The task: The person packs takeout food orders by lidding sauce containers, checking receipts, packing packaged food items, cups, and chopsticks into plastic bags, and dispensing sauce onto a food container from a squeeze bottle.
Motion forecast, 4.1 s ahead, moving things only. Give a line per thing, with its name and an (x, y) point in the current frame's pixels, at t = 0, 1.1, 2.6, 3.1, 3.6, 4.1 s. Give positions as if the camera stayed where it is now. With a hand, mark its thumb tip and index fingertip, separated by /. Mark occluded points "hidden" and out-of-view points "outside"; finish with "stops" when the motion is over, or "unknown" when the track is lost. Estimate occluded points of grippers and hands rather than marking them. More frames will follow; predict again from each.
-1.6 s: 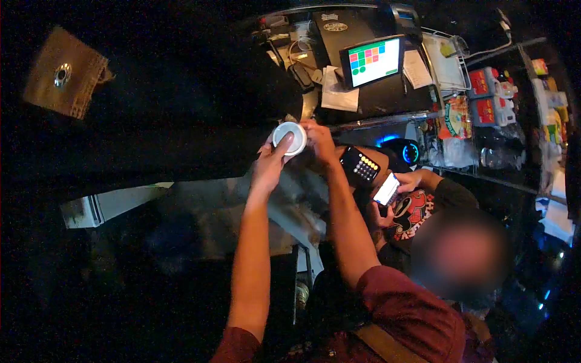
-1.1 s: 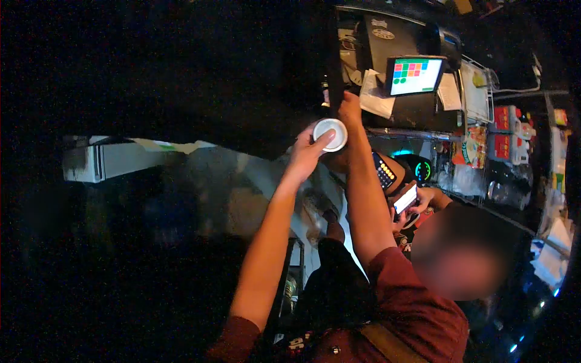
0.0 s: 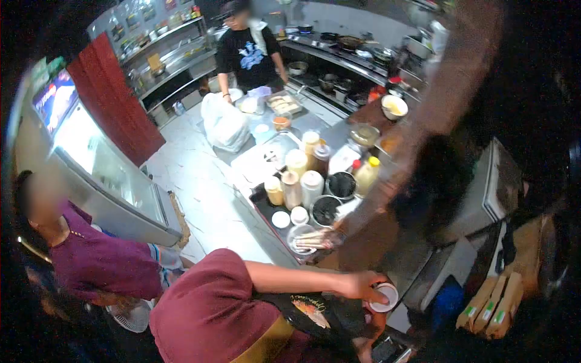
small white lidded sauce cup: (383, 297) (182, 142) (205, 114) stops
long printed paper receipt: hidden hidden (220, 122) (207, 104) (207, 91) (208, 90)
left hand: (386, 303)/(388, 293) (178, 138)/(183, 143) (207, 113)/(209, 113) (209, 100)/(210, 102) (210, 84)/(211, 88) (212, 83)/(214, 87)
right hand: (361, 305)/(359, 302) (185, 160)/(185, 162) (219, 121)/(218, 125) (206, 106)/(207, 108) (203, 95)/(205, 97) (204, 95)/(206, 96)

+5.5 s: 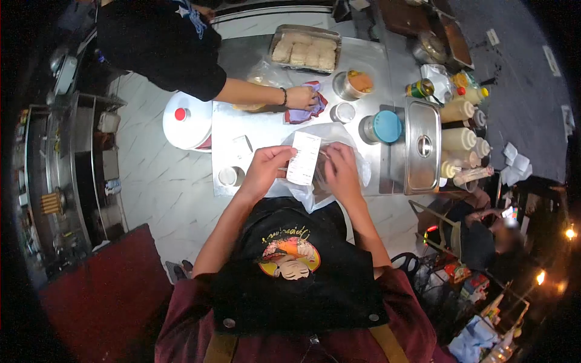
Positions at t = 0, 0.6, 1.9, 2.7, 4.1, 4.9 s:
small white lidded sauce cup: (344, 113) (344, 113) (344, 113) (320, 105) (237, 180) (261, 170)
long printed paper receipt: (304, 158) (299, 154) (288, 153) (195, 168) (205, 168) (296, 210)
translucent white plastic bag: (325, 165) (322, 168) (323, 166) (304, 167) (304, 167) (308, 157)
left hand: (292, 151)/(300, 153) (285, 156)/(294, 157) (275, 157)/(284, 154) (195, 179)/(198, 175) (198, 176)/(204, 173) (294, 203)/(296, 198)
right hand: (324, 157)/(327, 145) (307, 152)/(307, 154) (305, 175)/(302, 174) (313, 116)/(317, 96) (237, 193)/(228, 171) (334, 176)/(333, 165)

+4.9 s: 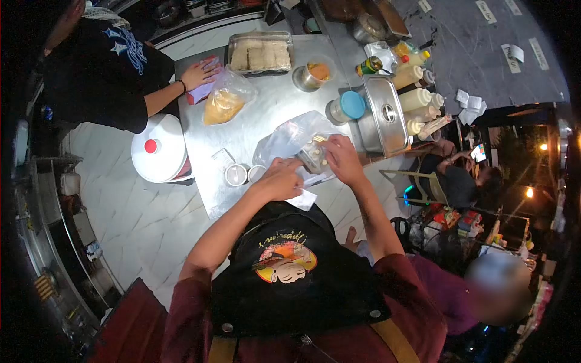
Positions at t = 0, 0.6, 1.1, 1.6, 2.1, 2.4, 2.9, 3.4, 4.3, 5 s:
long printed paper receipt: (302, 199) (273, 204) (264, 167) (255, 170) (253, 164) (253, 163) (272, 161) (345, 138) (349, 126) (349, 126)
translucent white plastic bag: (298, 148) (299, 150) (306, 149) (306, 149) (306, 149) (306, 149) (306, 149) (304, 149) (314, 138) (303, 146)
clear sushi box with chopsticks on its lid: (316, 152) (316, 152) (316, 152) (316, 152) (316, 152) (316, 152) (316, 152) (316, 152) (325, 143) (316, 147)
left hand: (299, 193)/(298, 188) (265, 198)/(262, 192) (251, 179)/(254, 177) (248, 178)/(252, 172) (246, 172)/(251, 167) (244, 170)/(249, 166) (263, 167)/(268, 163) (292, 161)/(289, 156) (299, 131)/(290, 130) (301, 143)/(288, 145)
right hand: (327, 156)/(324, 147) (289, 180)/(284, 166) (281, 172)/(276, 161) (259, 153)/(256, 154) (257, 148)/(256, 149) (256, 145)/(252, 146) (282, 148)/(278, 146) (348, 130)/(349, 129) (333, 135)/(332, 121) (333, 136)/(331, 128)

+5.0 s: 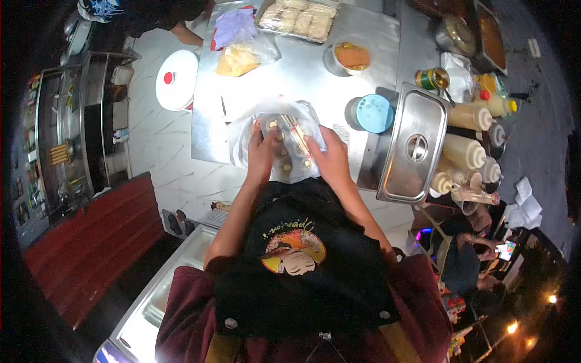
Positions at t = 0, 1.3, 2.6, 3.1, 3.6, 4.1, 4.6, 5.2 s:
translucent white plastic bag: (275, 136) (281, 139) (287, 153) (293, 153) (305, 151) (307, 148) (303, 148) (290, 142)
clear sushi box with chopsticks on its lid: (287, 143) (266, 167) (284, 76) stops
clear bento box with fried egg: hidden hidden (287, 152) (287, 152) (301, 152) (302, 142) (302, 149) (275, 156)
left hand: (276, 131)/(270, 126) (282, 167)/(288, 138) (286, 62)/(279, 64) (294, 162)/(297, 149) (287, 155)/(295, 133) (317, 161)/(325, 147) (314, 169)/(330, 153) (272, 174)/(264, 140)
right hand: (308, 141)/(317, 131) (297, 110)/(299, 108) (301, 144)/(312, 135) (306, 136)/(309, 127) (326, 160)/(325, 146) (324, 166)/(326, 161) (327, 166)/(330, 158) (305, 158)/(320, 157)

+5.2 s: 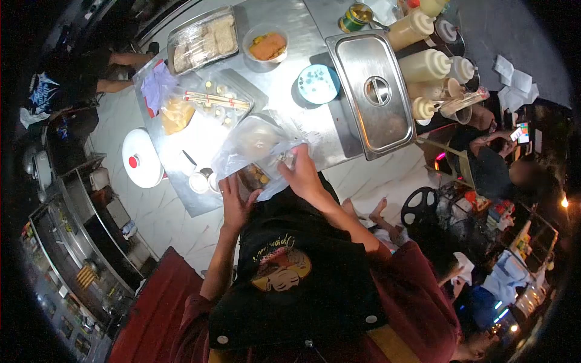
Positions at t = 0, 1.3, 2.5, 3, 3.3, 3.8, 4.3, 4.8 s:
translucent white plastic bag: (259, 156) (256, 157) (256, 164) (266, 164) (267, 159) (262, 165) (237, 170) (104, 188)
clear bento box with fried egg: (254, 175) (345, 194) (385, 95) stops
clear bento box with stir-fried meat: hidden hidden hidden hidden hidden (263, 170) (251, 201) (223, 182)
left hand: (260, 192)/(236, 168) (249, 197)/(230, 180) (264, 192)/(257, 183) (255, 200)/(248, 196) (255, 191)/(253, 188) (269, 206)/(263, 195) (188, 183)/(203, 173) (88, 236)/(93, 216)
right hand: (279, 163)/(293, 153) (372, 171)/(360, 161) (252, 213)/(244, 208) (292, 182)/(293, 177) (287, 161)/(287, 148) (287, 169)/(283, 161) (285, 194)/(282, 180) (265, 182)/(258, 168)

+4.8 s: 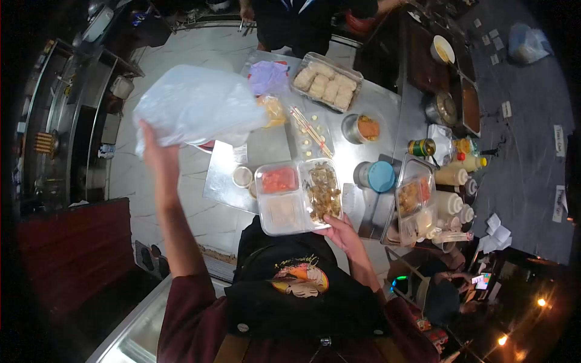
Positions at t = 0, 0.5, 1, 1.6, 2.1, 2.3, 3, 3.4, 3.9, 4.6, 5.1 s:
translucent white plastic bag: (198, 106) (101, 173) (122, 156) (280, 185) (342, 223) (336, 220) (344, 212) (310, 205) (320, 197) (317, 203) (315, 197)
clear bento box with fried egg: (416, 209) (416, 209) (416, 209) (416, 209) (416, 209) (416, 209) (407, 214) (352, 213) (313, 199) (311, 200) (307, 196)
clear bento box with stir-fried meat: (299, 195) (239, 149) (257, 124) stops
left hand: (141, 121)/(152, 112) (65, 213)/(70, 203) (81, 180)/(92, 168) (253, 187)/(240, 171) (299, 213)/(305, 197) (302, 209)/(303, 199) (325, 191)/(318, 194) (307, 182)/(303, 188) (342, 226)/(353, 212) (280, 198)/(296, 202) (323, 211)/(326, 197)
right hand: (326, 216)/(320, 203) (253, 168)/(249, 165) (267, 144)/(267, 145) (329, 218)/(326, 202) (374, 243)/(373, 237) (421, 245)/(417, 245) (411, 236)/(412, 229) (363, 231)/(370, 216) (323, 207)/(328, 198) (332, 213)/(332, 206) (314, 209)/(320, 198)

